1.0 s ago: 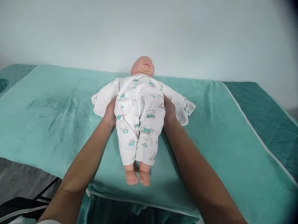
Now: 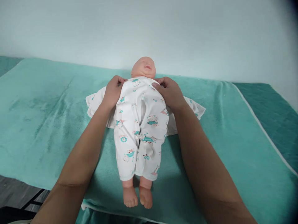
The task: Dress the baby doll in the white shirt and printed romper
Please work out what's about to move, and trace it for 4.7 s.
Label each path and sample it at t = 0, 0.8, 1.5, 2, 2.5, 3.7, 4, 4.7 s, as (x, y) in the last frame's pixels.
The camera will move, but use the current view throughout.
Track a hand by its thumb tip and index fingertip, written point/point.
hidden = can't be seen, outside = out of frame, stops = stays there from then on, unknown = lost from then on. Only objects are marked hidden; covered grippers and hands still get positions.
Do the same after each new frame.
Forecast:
printed romper pants: (141, 128) (136, 139) (131, 142) (132, 145) (134, 152) (137, 141) (137, 149) (136, 155)
left hand: (126, 84)/(124, 84) (116, 172)/(115, 162) (106, 183)/(108, 183) (117, 188)/(117, 182) (101, 202)/(104, 204) (139, 199)/(142, 203) outside (122, 211)/(130, 207)

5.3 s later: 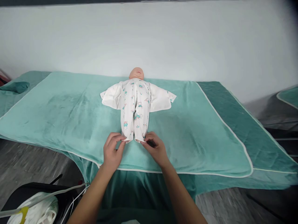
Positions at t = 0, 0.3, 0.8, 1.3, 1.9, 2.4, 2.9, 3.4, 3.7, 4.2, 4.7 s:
left hand: (124, 140)/(126, 139) (127, 143)/(129, 138) (128, 141)/(129, 137) (129, 142)/(134, 136) (120, 119)/(121, 112) (129, 110)/(130, 104) (126, 111)/(127, 113) (114, 109)/(118, 109) stops
right hand: (142, 141)/(145, 143) (143, 141)/(148, 143) (142, 142)/(139, 137) (141, 141)/(138, 136) (152, 119)/(149, 113) (149, 112)/(146, 114) (148, 115)/(144, 116) (166, 108)/(171, 106) (162, 102)/(163, 101) (139, 109)/(137, 106) (147, 110)/(147, 111)

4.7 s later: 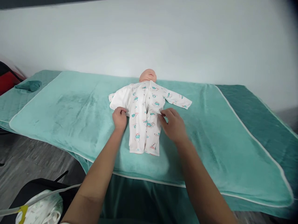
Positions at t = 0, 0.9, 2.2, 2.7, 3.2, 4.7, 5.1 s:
left hand: (122, 113)/(126, 112) (118, 111)/(119, 106) (136, 106)/(137, 106) (126, 103)/(126, 106) (108, 99)/(108, 93) (108, 99)/(109, 96) (108, 99)/(109, 96)
right hand: (159, 116)/(158, 116) (146, 93)/(149, 86) (153, 92)/(151, 86) (152, 93)/(150, 87) (152, 94)/(150, 87) (191, 98)/(194, 93) (192, 99)/(193, 94)

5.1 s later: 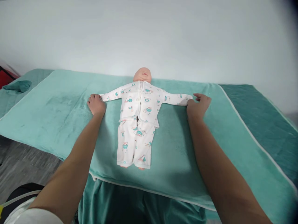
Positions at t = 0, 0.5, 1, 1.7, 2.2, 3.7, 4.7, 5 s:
left hand: (99, 101)/(101, 97) (99, 101)/(101, 98) (99, 101)/(101, 98) (141, 81)/(141, 84) (142, 76)/(140, 81) (139, 85)/(141, 80) (138, 92)/(138, 93) (139, 90)/(138, 92)
right hand: (190, 102)/(192, 95) (137, 128)/(133, 127) (145, 125)/(140, 125) (143, 83)/(146, 86) (143, 77)/(145, 78) (140, 87)/(143, 81) (142, 95)/(143, 97) (144, 92)/(143, 94)

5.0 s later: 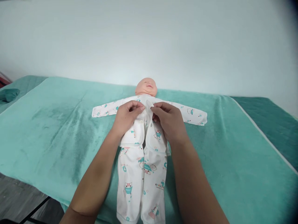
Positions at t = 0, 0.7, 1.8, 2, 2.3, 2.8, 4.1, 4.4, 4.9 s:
left hand: (145, 107)/(144, 109) (146, 108)/(145, 108) (144, 128)/(142, 126) (143, 128)/(140, 128) (145, 122)/(141, 122) (153, 121)/(148, 121) (153, 125)/(146, 124) stops
right hand: (151, 109)/(150, 111) (145, 112)/(146, 110) (149, 131)/(151, 134) (146, 129)/(148, 132) (149, 127)/(150, 133) (159, 124)/(158, 126) (148, 122)/(150, 130) (144, 130)/(150, 126) (143, 131)/(150, 126)

